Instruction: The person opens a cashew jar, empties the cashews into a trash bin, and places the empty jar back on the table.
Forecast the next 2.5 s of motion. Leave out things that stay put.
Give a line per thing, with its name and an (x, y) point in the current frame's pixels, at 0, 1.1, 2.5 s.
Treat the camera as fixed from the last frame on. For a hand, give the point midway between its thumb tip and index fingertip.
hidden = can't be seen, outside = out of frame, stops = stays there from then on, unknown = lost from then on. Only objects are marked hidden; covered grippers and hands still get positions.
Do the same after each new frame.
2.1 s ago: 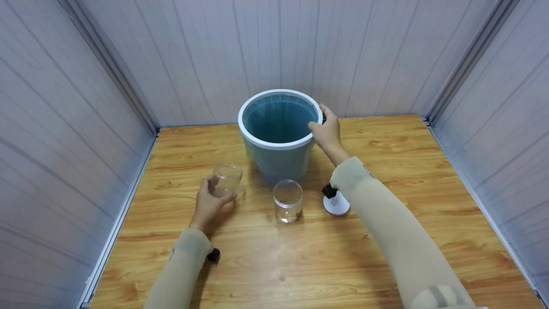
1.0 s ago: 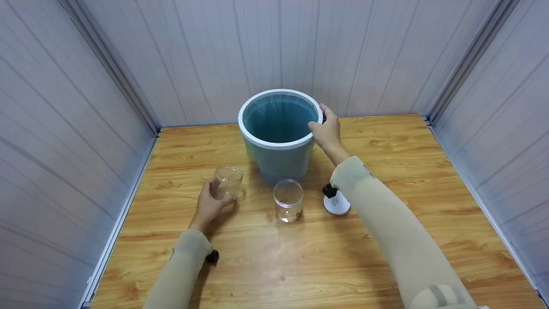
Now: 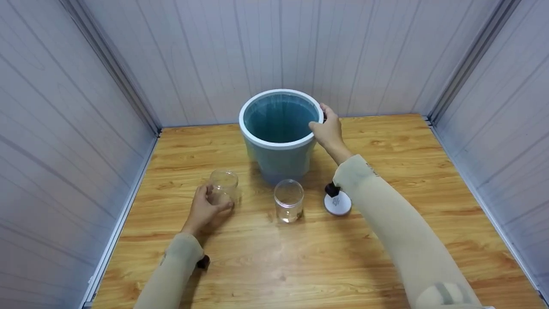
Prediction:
right hand: (314, 112) (314, 108) (330, 118)

